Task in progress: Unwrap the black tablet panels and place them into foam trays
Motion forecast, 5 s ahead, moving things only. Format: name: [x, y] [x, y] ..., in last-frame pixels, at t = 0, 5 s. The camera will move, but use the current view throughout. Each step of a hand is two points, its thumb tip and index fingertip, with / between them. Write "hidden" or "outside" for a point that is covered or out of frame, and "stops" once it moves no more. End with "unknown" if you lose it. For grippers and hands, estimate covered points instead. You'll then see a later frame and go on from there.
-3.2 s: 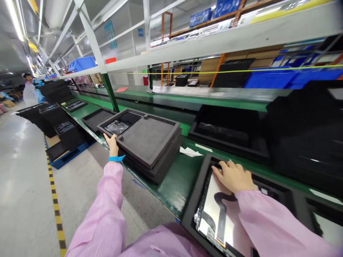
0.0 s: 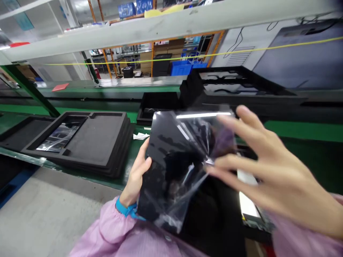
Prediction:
black tablet panel with silver back: [190, 182] [98, 136]
left hand: [150, 155]/[149, 138] [169, 207]/[158, 147]

